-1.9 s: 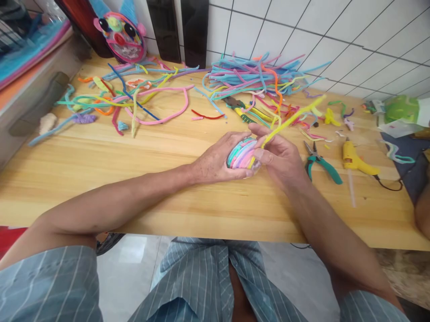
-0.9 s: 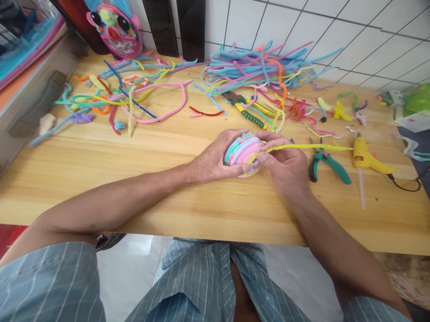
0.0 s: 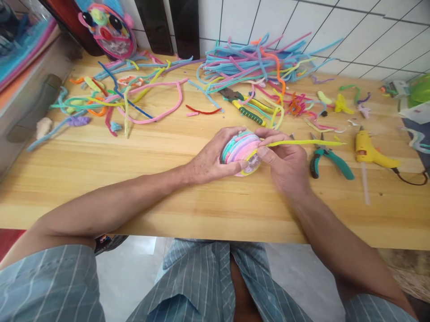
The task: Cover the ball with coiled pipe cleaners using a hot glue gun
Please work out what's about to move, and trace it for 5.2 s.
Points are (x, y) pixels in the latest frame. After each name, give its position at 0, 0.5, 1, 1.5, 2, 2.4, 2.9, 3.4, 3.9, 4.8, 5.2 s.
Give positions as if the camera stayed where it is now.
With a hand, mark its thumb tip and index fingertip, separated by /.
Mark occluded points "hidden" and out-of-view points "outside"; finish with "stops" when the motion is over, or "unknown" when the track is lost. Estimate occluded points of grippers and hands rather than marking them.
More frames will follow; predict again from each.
ball wrapped in pastel pipe cleaners: (241, 152) (236, 152) (234, 145) (234, 139) (231, 136) (232, 138) stops
yellow hot glue gun: (370, 152) (370, 152) (386, 140) (400, 131) (273, 166) (272, 170) (271, 173) (269, 173) (268, 173) (283, 170) (273, 173)
long yellow pipe cleaner: (293, 142) (264, 124) (257, 114) (253, 103) (246, 97) (247, 99) (247, 96) (246, 96) (247, 97) (253, 101) (246, 97)
left hand: (248, 168)/(246, 131) (243, 161)/(239, 132) (238, 150)/(232, 124) (237, 142)/(228, 119) (234, 135)/(226, 117) (238, 144)/(227, 117) (240, 148)/(227, 120) (241, 149)/(228, 121) (241, 150)/(229, 120) (244, 153)/(232, 123) (240, 149)/(228, 120)
right hand: (254, 148)/(256, 147) (254, 150)/(257, 137) unknown

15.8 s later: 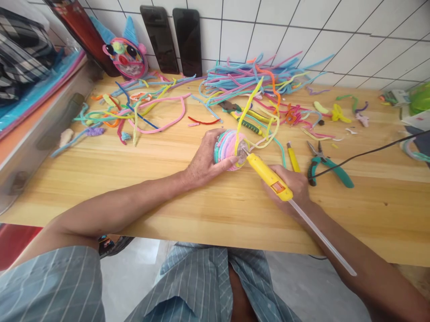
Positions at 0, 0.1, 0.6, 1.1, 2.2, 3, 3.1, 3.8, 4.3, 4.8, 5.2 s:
yellow hot glue gun: (269, 176) (270, 176) (268, 178) (269, 178) (287, 150) (283, 148) (283, 148) (286, 149) stops
long yellow pipe cleaner: (245, 110) (247, 110) (247, 110) (248, 110) (234, 110) (250, 114) (251, 114) (257, 114) stops
left hand: (234, 162)/(226, 132) (234, 161)/(226, 132) (235, 162)/(226, 132) (236, 162)/(227, 132) (236, 162)/(225, 131) (239, 170)/(235, 133) (239, 170)/(235, 133) (240, 170)/(237, 133) stops
right hand: (263, 177)/(259, 174) (263, 176)/(259, 173) (263, 177)/(258, 174) (263, 177)/(259, 174) (284, 156)/(277, 167) (282, 150)/(284, 168) (282, 150)/(283, 169) (282, 151)/(281, 169) (282, 150)/(285, 169) (282, 151)/(293, 175) (282, 151)/(294, 177)

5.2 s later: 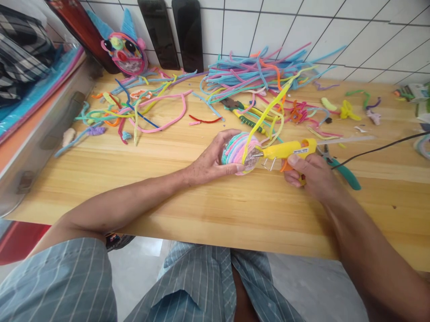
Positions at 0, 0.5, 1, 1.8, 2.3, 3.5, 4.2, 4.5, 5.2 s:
right hand: (286, 153)/(298, 178) (284, 153)/(291, 174) (283, 157)/(294, 175) (285, 156)/(296, 178) (286, 156)/(294, 176) (284, 156)/(295, 174) (284, 157)/(293, 174) (287, 152)/(297, 169) (286, 155)/(291, 171)

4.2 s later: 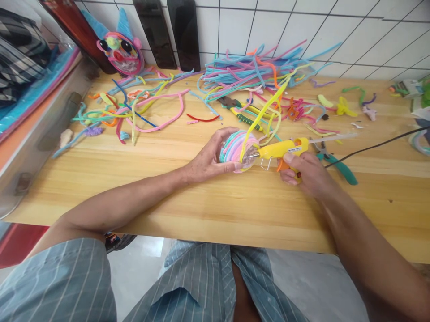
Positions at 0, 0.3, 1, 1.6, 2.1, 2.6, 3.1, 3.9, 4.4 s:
yellow hot glue gun: (285, 151) (287, 146) (287, 146) (289, 150) (287, 150) (287, 151) (290, 149) (290, 153) (293, 152)
right hand: (281, 153)/(290, 171) (284, 148)/(295, 166) (283, 152)/(289, 168) (285, 155)/(295, 171) (283, 153)/(292, 171) (284, 155)/(295, 172) (284, 154)/(294, 169) (282, 158)/(297, 183) (280, 158)/(296, 182)

